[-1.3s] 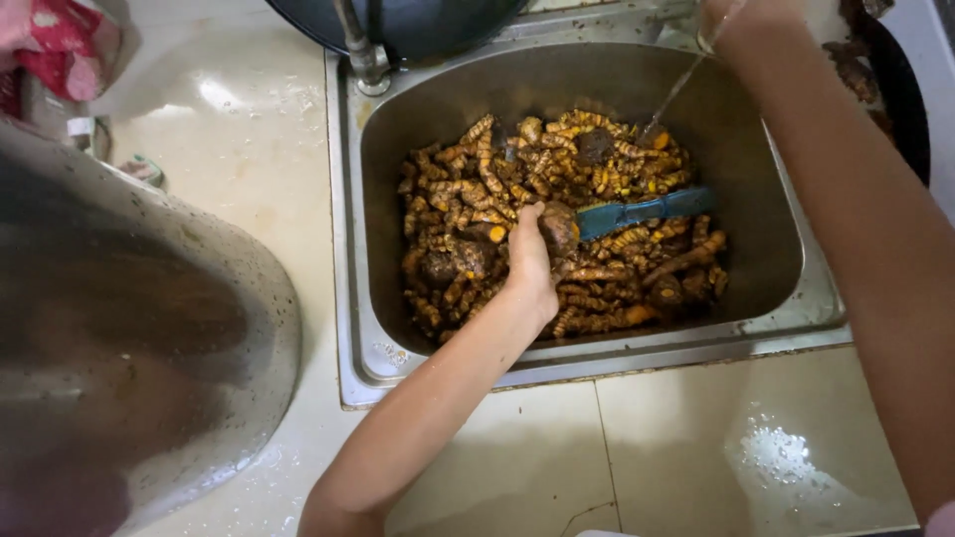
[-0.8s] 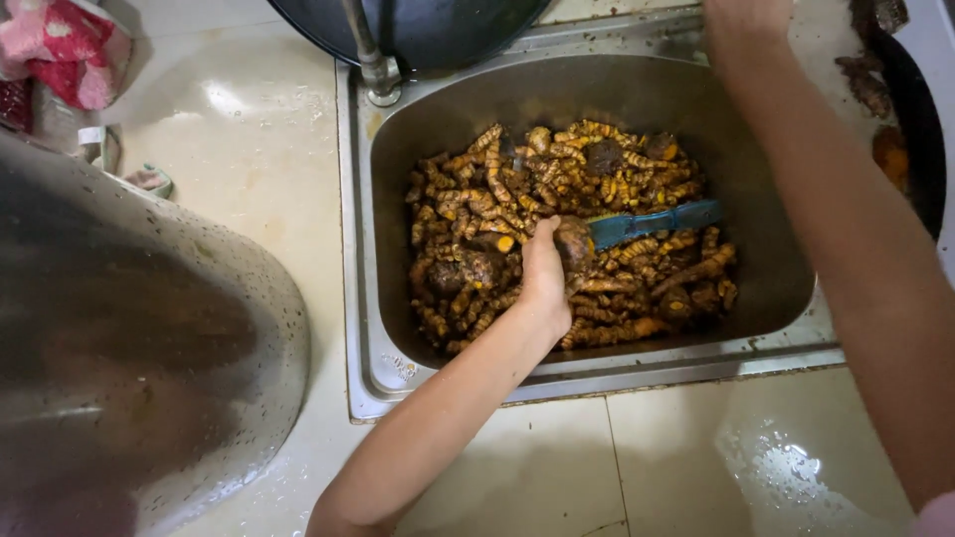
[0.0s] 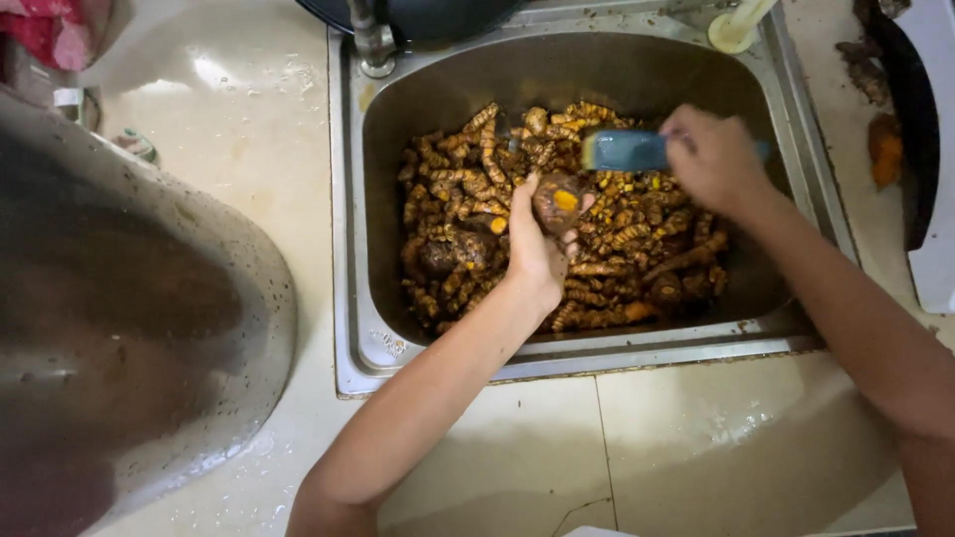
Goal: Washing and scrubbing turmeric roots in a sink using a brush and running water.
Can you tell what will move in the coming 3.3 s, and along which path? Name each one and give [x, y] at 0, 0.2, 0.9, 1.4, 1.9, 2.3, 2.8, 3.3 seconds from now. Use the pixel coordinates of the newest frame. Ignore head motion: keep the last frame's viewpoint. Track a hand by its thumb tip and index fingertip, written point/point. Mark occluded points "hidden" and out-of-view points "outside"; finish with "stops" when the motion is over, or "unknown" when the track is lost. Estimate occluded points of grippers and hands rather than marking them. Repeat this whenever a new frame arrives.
blue scrub brush with yellow bristles: [661, 151] [672, 174] [649, 171] [636, 209] [629, 217] [683, 155] [641, 178] [659, 161]
round brown turmeric root with cut end: [560, 203] [578, 202] [578, 230] [575, 252] [588, 245] [600, 238] [572, 232] [586, 235]
left hand: [534, 176]/[569, 186] [558, 173]/[588, 184] [579, 199]/[581, 212] [578, 220]/[585, 227] [578, 245]/[585, 239] [608, 187]/[619, 217] [559, 200]/[569, 213] [607, 188]/[593, 205]
right hand: [667, 147]/[663, 138] [641, 115]/[656, 151] [633, 152]/[646, 175] [592, 222]/[619, 240] [591, 222]/[604, 240] [671, 126]/[678, 151] [600, 176]/[607, 187] [615, 133]/[639, 165]

